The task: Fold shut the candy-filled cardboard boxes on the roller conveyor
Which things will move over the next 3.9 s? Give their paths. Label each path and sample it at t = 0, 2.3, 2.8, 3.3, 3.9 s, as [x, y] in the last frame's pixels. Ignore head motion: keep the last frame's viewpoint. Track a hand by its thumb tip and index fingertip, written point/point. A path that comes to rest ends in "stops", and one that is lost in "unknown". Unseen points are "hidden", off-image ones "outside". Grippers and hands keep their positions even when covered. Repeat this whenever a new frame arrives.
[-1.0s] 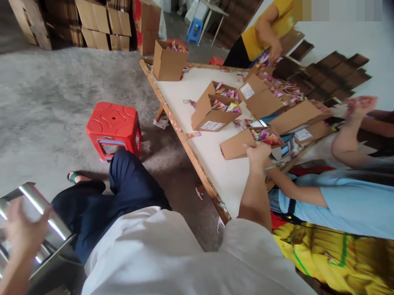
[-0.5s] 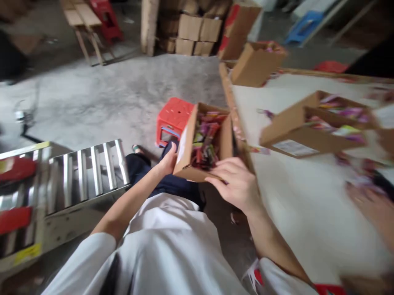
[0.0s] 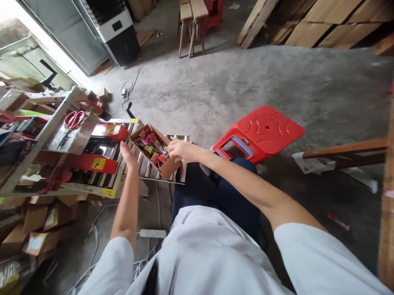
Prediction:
candy-filled cardboard box: hidden outside [378, 182] [151, 153] [154, 154]
right hand: [173, 161]/[171, 162] outside [359, 233]/[349, 227] [172, 159]/[167, 161] [152, 159]/[143, 152]

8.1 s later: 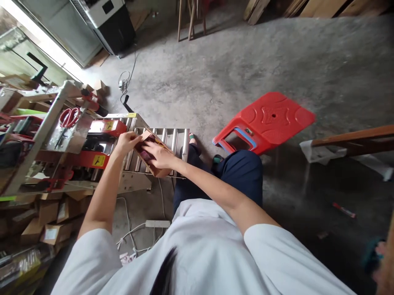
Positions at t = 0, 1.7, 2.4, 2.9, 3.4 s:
candy-filled cardboard box: hidden outside [199, 139] [144, 152] [153, 155]

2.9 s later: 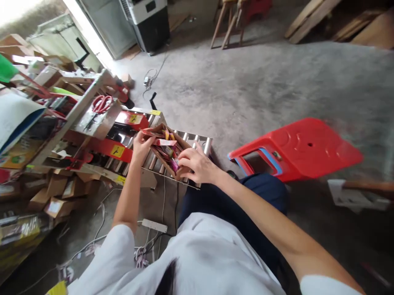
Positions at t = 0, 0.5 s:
right hand: [180, 171]/[178, 165] [155, 160]/[155, 153]

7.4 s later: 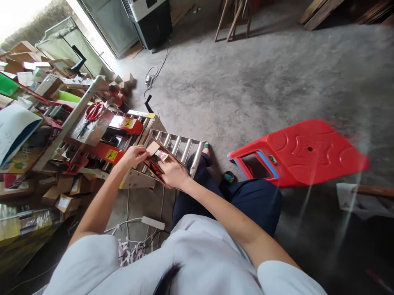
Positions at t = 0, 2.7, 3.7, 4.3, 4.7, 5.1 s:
left hand: [150, 152]/[147, 159] [272, 209]/[261, 194] unknown

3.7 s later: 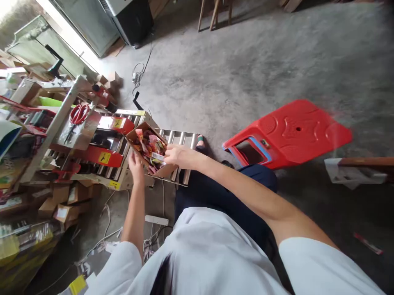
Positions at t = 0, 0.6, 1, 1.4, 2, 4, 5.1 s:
candy-filled cardboard box: [151, 150] [157, 153] [158, 147] [156, 149] [163, 152] hidden hidden
right hand: [171, 158]/[169, 164] [147, 157]/[144, 152] [156, 157]/[145, 153] [145, 162]/[154, 144] [153, 157]/[155, 148] unknown

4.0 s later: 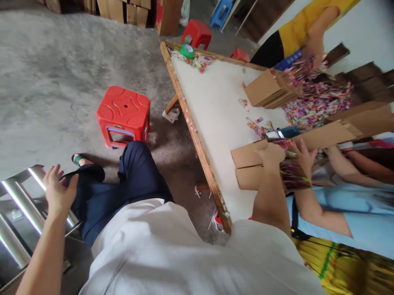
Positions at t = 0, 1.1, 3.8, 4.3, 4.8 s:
candy-filled cardboard box: [259, 153] outside hidden hidden hidden
candy-filled cardboard box: [265, 177] [265, 177] [265, 177] [150, 135] [7, 227]
right hand: [256, 141]/[265, 147] outside unknown

